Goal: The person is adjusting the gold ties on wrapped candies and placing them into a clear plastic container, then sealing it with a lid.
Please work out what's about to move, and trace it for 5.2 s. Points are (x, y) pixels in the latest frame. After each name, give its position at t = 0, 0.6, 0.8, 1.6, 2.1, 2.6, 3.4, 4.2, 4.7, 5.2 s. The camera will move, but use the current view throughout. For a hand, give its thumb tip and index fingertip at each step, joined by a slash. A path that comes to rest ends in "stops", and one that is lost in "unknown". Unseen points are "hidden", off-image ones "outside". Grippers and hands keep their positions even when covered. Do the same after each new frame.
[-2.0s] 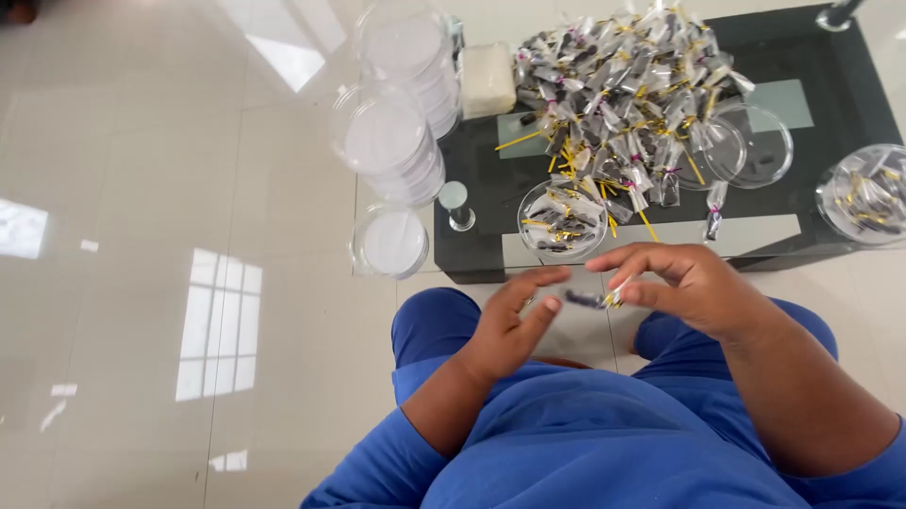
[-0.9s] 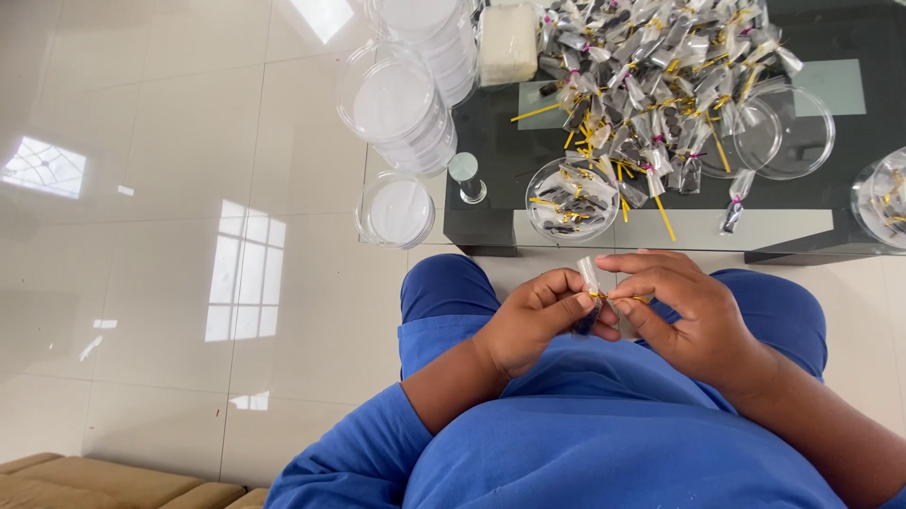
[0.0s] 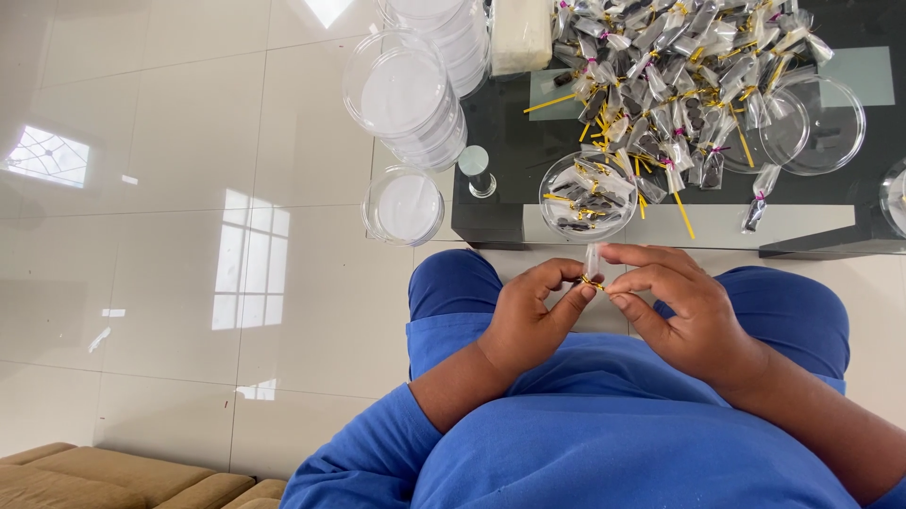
dark candy in clear wrapper with gold tie: (589, 279) (595, 286) (593, 297) (576, 284) (582, 287) (578, 302) (586, 286) (585, 304) (590, 302) (579, 328)
left hand: (589, 288)/(593, 273) (598, 301)/(591, 281) (594, 299)/(589, 296) (571, 282)/(568, 281) (596, 311)/(584, 261) (578, 288)/(580, 282) (585, 302)/(581, 279) (585, 296)/(585, 302) (597, 317)/(583, 307) (586, 312)/(591, 319)
right hand: (619, 296)/(610, 292) (603, 302)/(604, 302) (597, 293)/(601, 290) (591, 292)/(595, 293) (596, 291)/(600, 293) (589, 294)/(591, 295) (613, 280)/(595, 296) (595, 306)/(599, 309) (601, 299)/(605, 303) (589, 309)/(586, 306)

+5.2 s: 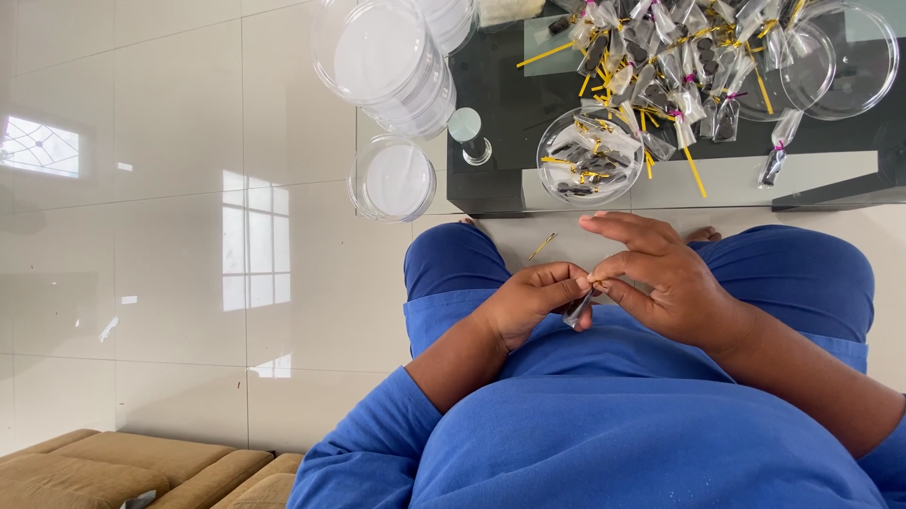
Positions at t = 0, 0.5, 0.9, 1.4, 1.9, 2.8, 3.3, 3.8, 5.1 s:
dark candy in clear wrapper with gold tie: (582, 303) (581, 272) (586, 276) (585, 277) (581, 271) (589, 279) hidden hidden (602, 309)
left hand: (589, 285)/(595, 291) (581, 273)/(586, 274) (586, 264)/(598, 272) (582, 265)/(593, 275) (579, 265)/(593, 262) (597, 283)/(609, 298) (597, 293)/(606, 305) (589, 293)/(596, 305) (602, 312)/(600, 306)
right hand: (592, 282)/(589, 279) (601, 269)/(597, 244) (593, 271)/(588, 267) (591, 270)/(595, 264) (594, 268)/(598, 272) (590, 277)/(587, 277) (584, 286)/(584, 273) (579, 289)/(576, 282) (591, 298)/(569, 276)

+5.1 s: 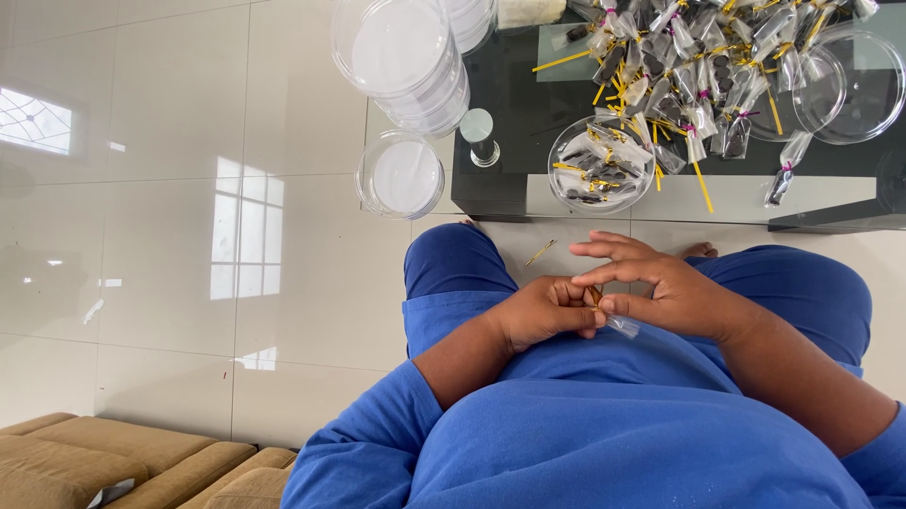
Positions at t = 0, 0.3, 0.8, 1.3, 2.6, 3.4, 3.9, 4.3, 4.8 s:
dark candy in clear wrapper with gold tie: (607, 317) (612, 328) (611, 329) (609, 317) (582, 269) (605, 268) (602, 264) (634, 262) (613, 261)
left hand: (606, 320)/(604, 314) (608, 333)/(607, 327) (615, 336)/(612, 326) (606, 324)/(605, 316) (602, 287)/(606, 253) (600, 252)/(581, 251) (594, 278)/(595, 265) (631, 295)/(646, 279) (597, 263)/(633, 284)
right hand: (598, 305)/(577, 282) (613, 319)/(590, 313) (598, 312)/(604, 321) (605, 301)/(588, 307) (596, 274)/(597, 276) (613, 253)/(618, 268) (615, 269)/(618, 268) (620, 249)/(615, 264) (622, 266)/(622, 265)

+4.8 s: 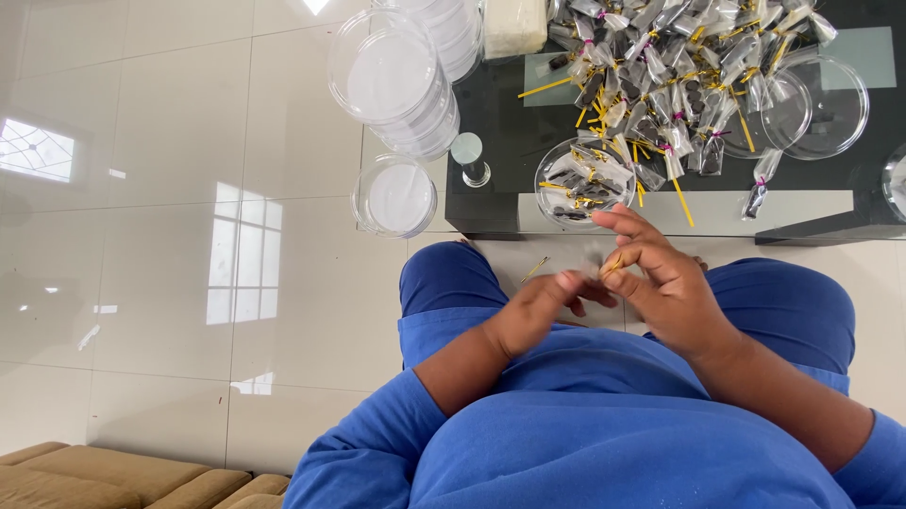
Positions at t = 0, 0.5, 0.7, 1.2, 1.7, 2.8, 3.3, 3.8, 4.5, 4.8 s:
dark candy in clear wrapper with gold tie: (595, 271) (587, 262) (579, 275) (565, 268) (588, 239) (577, 159) (593, 160) (593, 161) (579, 164) hidden
left hand: (579, 274)/(616, 294) (575, 274)/(586, 230) (576, 270)/(568, 264) (573, 271)/(565, 256) (556, 290)/(542, 239) (486, 289)/(481, 275) stops
right hand: (603, 276)/(603, 276) (604, 268)/(606, 271) (595, 280)/(595, 281) (589, 277)/(585, 258) (596, 245)/(590, 222) (578, 157)/(579, 145) (600, 160)/(606, 152) (600, 159)/(607, 159) (583, 164)/(587, 153) (579, 163)/(582, 158)

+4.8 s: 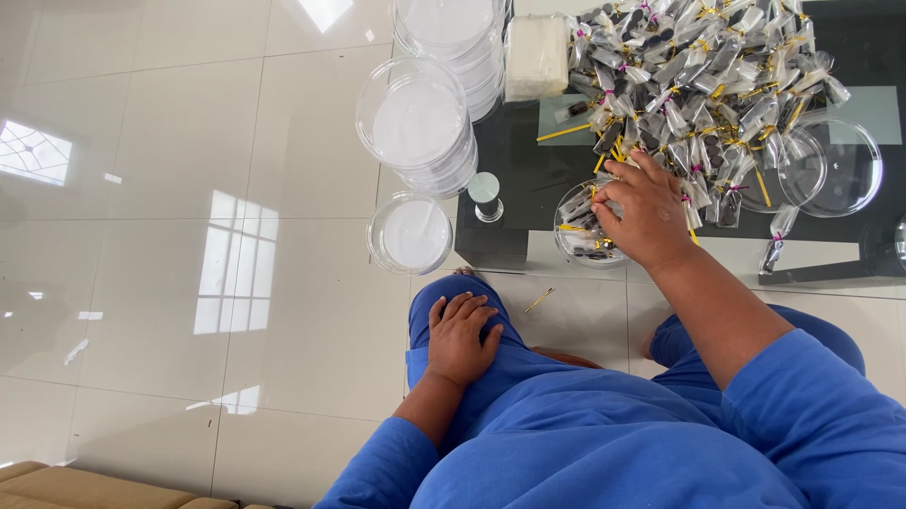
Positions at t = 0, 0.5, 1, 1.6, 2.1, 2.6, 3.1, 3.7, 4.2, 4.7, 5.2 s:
dark candy in clear wrapper with gold tie: hidden hidden (655, 133) (721, 232) (590, 313) (562, 362) (529, 351) (595, 377) (596, 383) (592, 362) (599, 366)
left hand: (499, 326)/(495, 313) (501, 325)/(496, 309) (499, 322)/(495, 310) (507, 315)/(505, 303) (587, 345)/(585, 314) (569, 359)/(577, 354) (534, 362)/(540, 322) (594, 400)/(600, 374) (602, 410)/(602, 386) (593, 383)/(591, 365) (590, 372)/(591, 361)
right hand: (598, 208)/(601, 203) (644, 160)/(648, 155) (644, 140)/(658, 135) (697, 245)/(717, 239) (600, 330)/(609, 320) (608, 363)/(599, 368) (682, 371)/(668, 365) (624, 385)/(613, 369) (610, 382)/(613, 384) (612, 356)/(604, 350) (608, 370)/(605, 366)

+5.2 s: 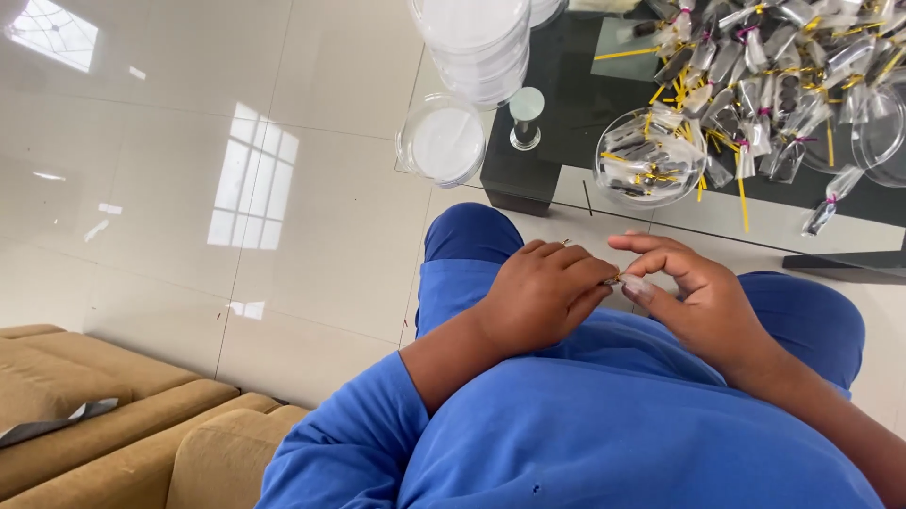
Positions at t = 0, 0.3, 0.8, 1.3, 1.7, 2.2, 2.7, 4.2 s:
left hand: (610, 285)/(613, 276) (615, 306)/(620, 306) (610, 293)/(617, 272) (605, 294)/(614, 275) (602, 293)/(610, 276) (608, 291)/(619, 296) (611, 301)/(615, 303) (609, 294)/(608, 292)
right hand: (629, 287)/(627, 282) (640, 281)/(636, 280) (636, 288)/(634, 283) (633, 285)/(632, 284) (635, 289)/(639, 262) (639, 287)/(631, 282) (633, 302)/(627, 293) (645, 283)/(642, 286)

